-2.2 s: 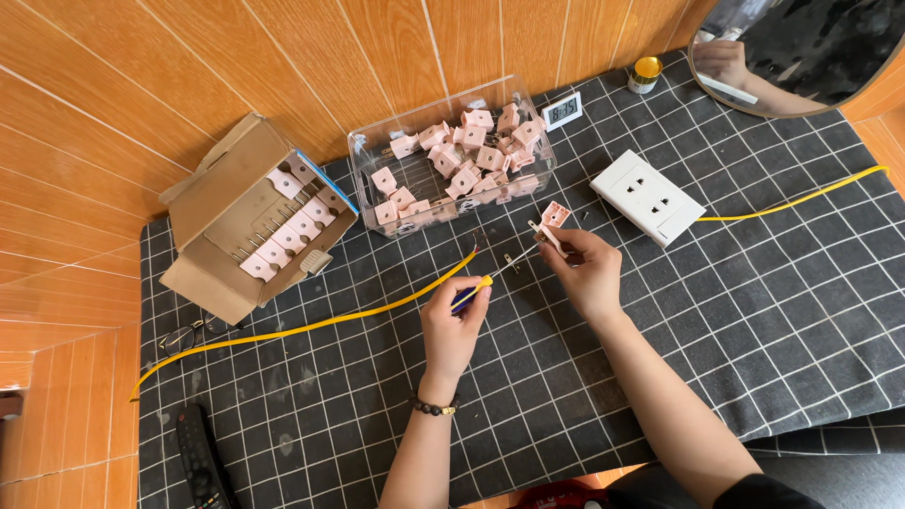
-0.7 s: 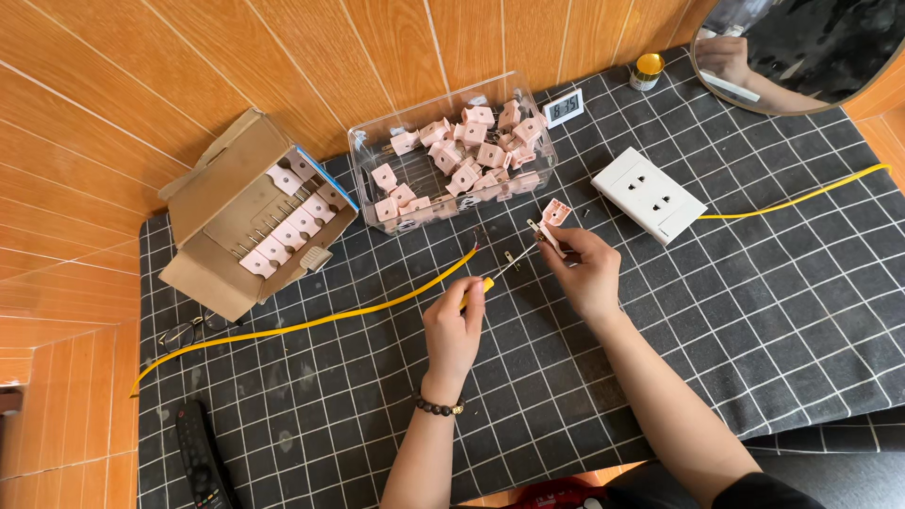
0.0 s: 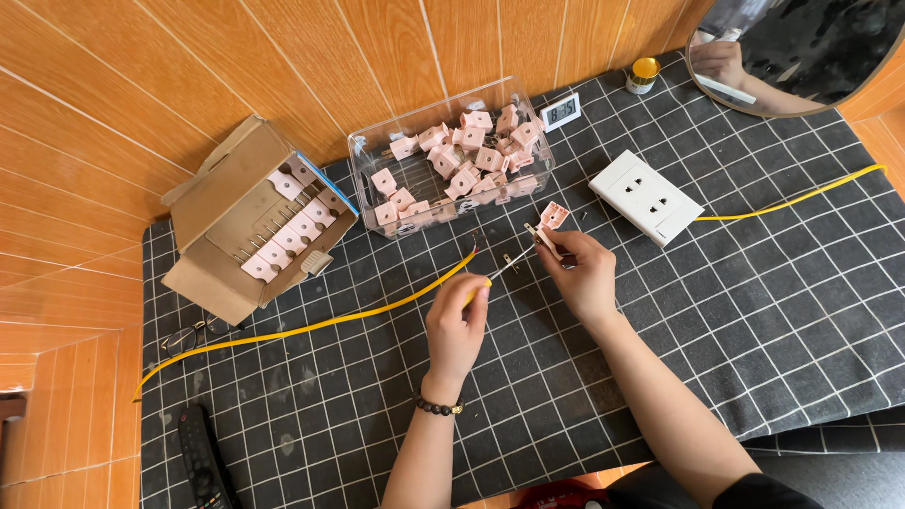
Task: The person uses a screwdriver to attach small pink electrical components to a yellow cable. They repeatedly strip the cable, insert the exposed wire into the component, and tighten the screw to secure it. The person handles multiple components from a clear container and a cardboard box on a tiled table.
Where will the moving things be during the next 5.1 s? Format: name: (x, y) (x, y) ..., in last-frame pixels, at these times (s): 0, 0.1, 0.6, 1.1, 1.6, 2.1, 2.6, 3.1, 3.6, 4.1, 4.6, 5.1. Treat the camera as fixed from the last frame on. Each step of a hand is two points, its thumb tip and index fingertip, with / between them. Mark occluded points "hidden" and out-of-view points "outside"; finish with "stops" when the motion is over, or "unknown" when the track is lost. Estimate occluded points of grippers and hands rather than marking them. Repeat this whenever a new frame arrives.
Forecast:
yellow and blue screwdriver: (484, 286) (485, 287) (484, 284) (486, 287) (487, 287) (485, 281) (468, 277) (462, 306) (458, 322) (475, 325) stops
pink plug body: (547, 242) (547, 242) (546, 243) (547, 244) (547, 245) (544, 237) (532, 256) (529, 258) (513, 283) (511, 295) stops
metal plug prong: (509, 262) (509, 262) (509, 262) (509, 262) (509, 262) (509, 262) (501, 269) (494, 276) (489, 286) (498, 298) stops
left hand: (484, 286)/(486, 275) (477, 286)/(479, 277) (481, 287)/(483, 276) (479, 288)/(479, 274) (483, 288)/(484, 273) (483, 290)/(492, 278) (462, 283)/(469, 275) (483, 284)/(481, 264) (473, 286)/(483, 283) (487, 294)/(497, 294) stops
right hand: (539, 248)/(546, 234) (539, 248)/(547, 233) (538, 249)/(546, 234) (537, 248)/(546, 233) (536, 249)/(544, 237) (536, 241)/(537, 237) (530, 249)/(520, 258) (530, 252)/(513, 258) (508, 286)/(502, 287) (503, 295)/(496, 297) (503, 306)/(497, 300) (502, 307)/(498, 303)

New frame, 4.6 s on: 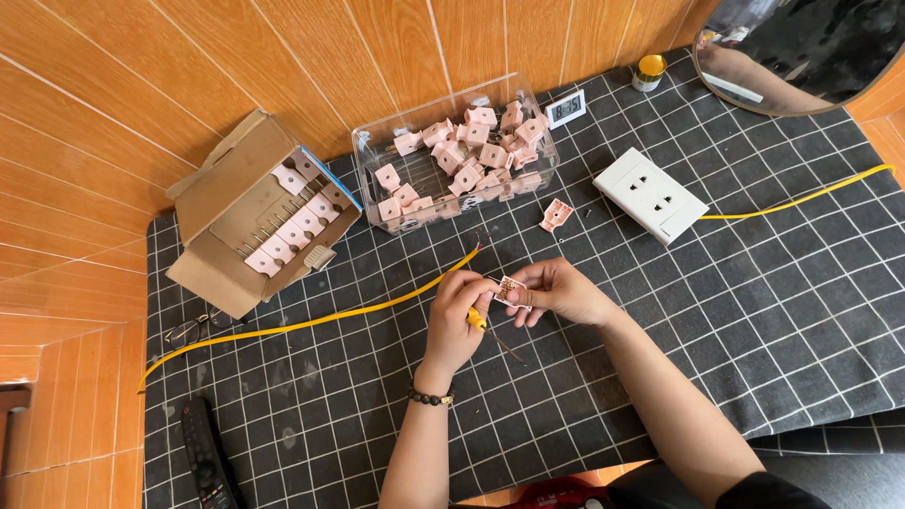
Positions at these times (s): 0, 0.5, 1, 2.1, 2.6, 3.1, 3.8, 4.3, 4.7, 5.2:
yellow and blue screwdriver: (479, 321) (480, 323) (482, 323) (468, 270) (482, 288) (479, 284) stops
pink plug body: (512, 293) (513, 295) (513, 296) (548, 238) (540, 241) stops
metal plug prong: (501, 291) (502, 292) (501, 292) (541, 227) (533, 231) stops
left hand: (489, 289)/(499, 291) (490, 292)/(499, 294) (489, 292)/(499, 292) (466, 281)/(464, 260) (484, 288)/(483, 282) (481, 283)/(479, 280) (483, 284)/(484, 272) (478, 284)/(474, 269) (478, 282)/(475, 270) (480, 283)/(481, 266)
right hand: (505, 301)/(499, 296) (504, 303)/(500, 298) (505, 302)/(502, 302) (538, 239)/(540, 238) (533, 249)/(537, 244) stops

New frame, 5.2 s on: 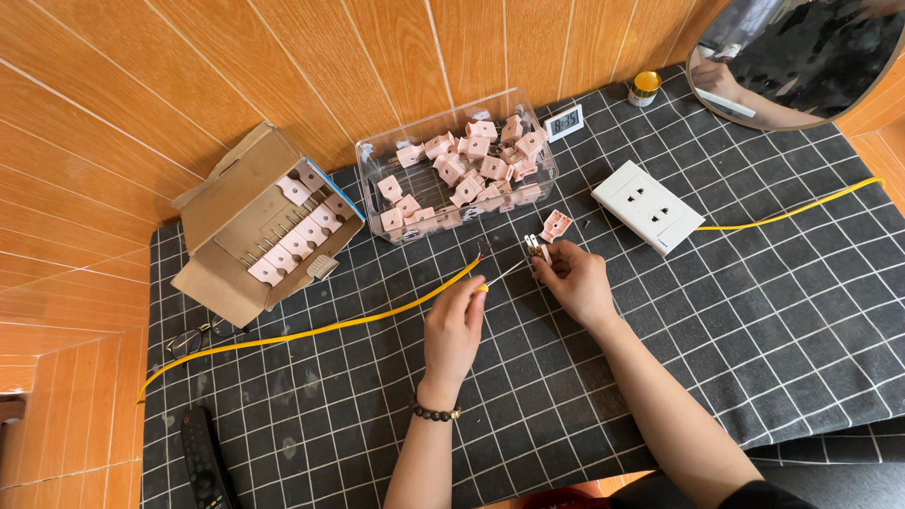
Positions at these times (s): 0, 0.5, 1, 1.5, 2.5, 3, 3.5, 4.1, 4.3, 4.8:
yellow and blue screwdriver: (482, 288) (483, 294) (482, 290) (462, 291) (445, 308) stops
pink plug body: (540, 253) (541, 253) (544, 249) (540, 253) (531, 267) (531, 271) (526, 270) (509, 289) stops
pink plug cover: (557, 225) (557, 225) (557, 225) (547, 229) (495, 292) (497, 288) (502, 286) stops
left hand: (481, 292)/(482, 276) (480, 294)/(478, 275) (486, 294)/(486, 279) (463, 292)/(460, 279) (513, 307)/(489, 274) (510, 304)/(493, 270) (515, 306)/(499, 284) (514, 306)/(508, 290) (512, 305)/(505, 291) (498, 297)/(488, 282)
right hand: (532, 261)/(537, 256) (532, 261)/(536, 255) (532, 260)/(540, 256) (532, 262)/(539, 239) (532, 260)/(518, 260) (532, 261)/(515, 260) (524, 267)/(516, 270) (513, 271)/(499, 282) (506, 281)/(492, 279) (510, 287)/(496, 278)

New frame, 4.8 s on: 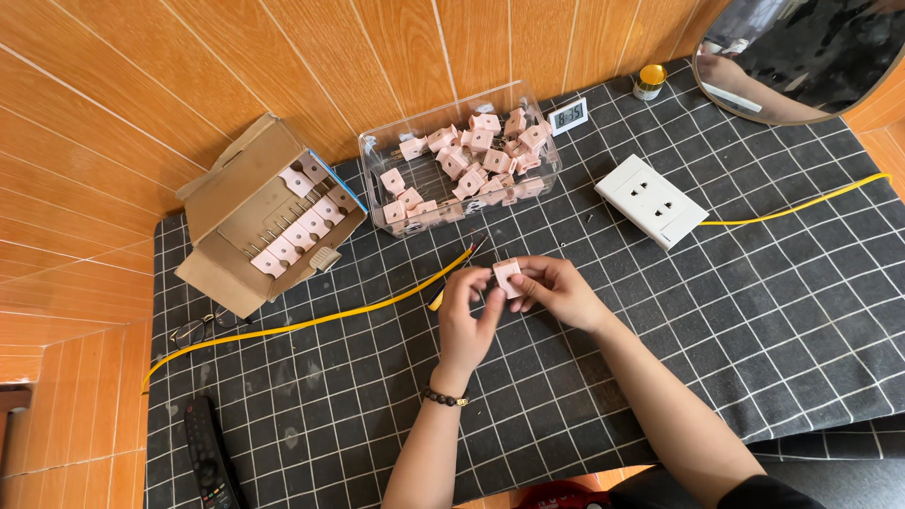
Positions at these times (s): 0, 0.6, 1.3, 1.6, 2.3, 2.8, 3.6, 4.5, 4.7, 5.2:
pink plug body: (509, 280) (499, 300) (508, 304) (510, 303) (513, 306) (509, 295) (500, 293) (501, 295) (503, 296) (512, 307)
pink plug cover: (506, 277) (497, 298) (508, 301) (510, 300) (513, 303) (509, 294) (500, 290) (501, 292) (503, 294) (511, 306)
small dark screw: (590, 218) (590, 218) hidden hidden (577, 221) (522, 263) (500, 289) hidden hidden hidden
left hand: (500, 289)/(490, 274) (489, 285)/(496, 318) (503, 288)/(505, 321) (506, 288)/(506, 320) (508, 289)/(508, 319) (496, 283)/(502, 318) (491, 278)/(499, 313) (488, 282)/(490, 318) (493, 285)/(493, 321) (502, 290)/(499, 328)
right hand: (512, 279)/(498, 270) (508, 281)/(500, 267) (586, 222)/(589, 215) (581, 222)/(587, 214) (579, 224)/(581, 222) (520, 266)/(517, 261) (504, 295)/(505, 280) (564, 244)/(564, 240) (550, 245)/(552, 242) (510, 287)/(507, 299)

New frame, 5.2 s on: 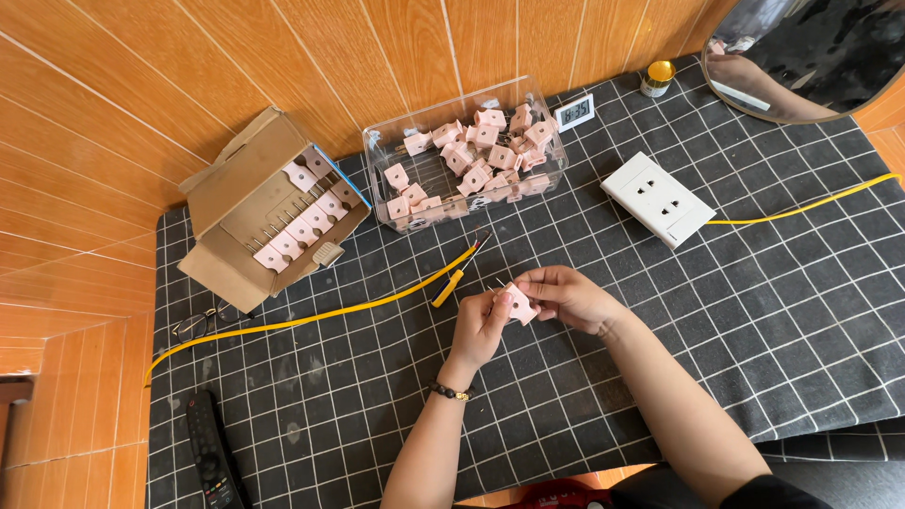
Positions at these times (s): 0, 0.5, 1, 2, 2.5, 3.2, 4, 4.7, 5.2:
yellow and blue screwdriver: (454, 280) (454, 280) (460, 272) (481, 279) (492, 288) (497, 289) (496, 288) (492, 282) (488, 282)
pink plug body: (519, 305) (513, 304) (512, 286) (559, 226) (556, 231) (555, 232) (555, 233) (554, 238) (550, 241)
pink plug cover: (518, 304) (511, 302) (512, 287) (557, 228) (554, 233) (551, 234) (549, 234) (549, 239) (546, 242)
left hand: (509, 288)/(505, 326) (502, 288)/(497, 324) (491, 286)/(481, 299) (484, 286)/(476, 272) (497, 292)/(490, 277) (496, 293)/(496, 281) (493, 290)/(495, 279) (496, 284)/(494, 271) (492, 283)/(497, 270)
right hand: (517, 285)/(513, 297) (515, 285)/(504, 297) (516, 300)/(506, 288) (551, 241)/(552, 228) (549, 247)/(553, 234) (547, 250)/(554, 236) (543, 251)/(553, 236) (544, 252)/(562, 237) (542, 253)/(561, 240)

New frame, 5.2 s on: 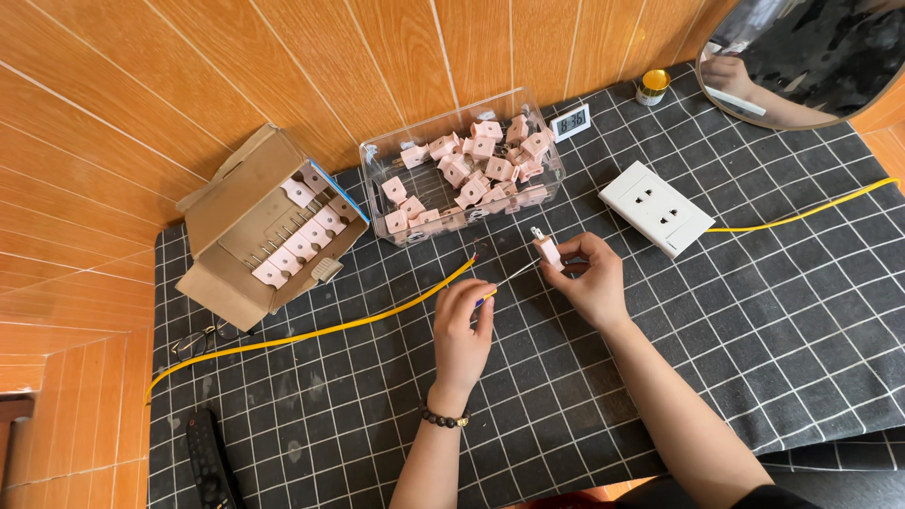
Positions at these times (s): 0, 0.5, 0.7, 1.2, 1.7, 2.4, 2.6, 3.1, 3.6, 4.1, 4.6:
yellow and blue screwdriver: (486, 296) (489, 290) (492, 293) (491, 295) (489, 288) (490, 293) (491, 292) (494, 293) (503, 294) (502, 302) (504, 302)
left hand: (491, 297)/(495, 283) (490, 297)/(488, 281) (487, 297)/(485, 281) (480, 296)/(478, 277) (487, 296)/(488, 275) (481, 294)/(476, 275) (493, 297)/(494, 281) (496, 297)/(493, 285) (505, 304)/(507, 287) (496, 301)/(514, 304) (512, 308)/(509, 293)
right hand: (541, 264)/(559, 250) (541, 264)/(559, 250) (541, 264)/(560, 249) (541, 264)/(557, 250) (540, 263)/(557, 248) (541, 262)/(556, 249) (539, 263)/(553, 248) (540, 264)/(554, 251) (550, 264)/(560, 253) (553, 266)/(567, 250) (559, 267)/(569, 251)

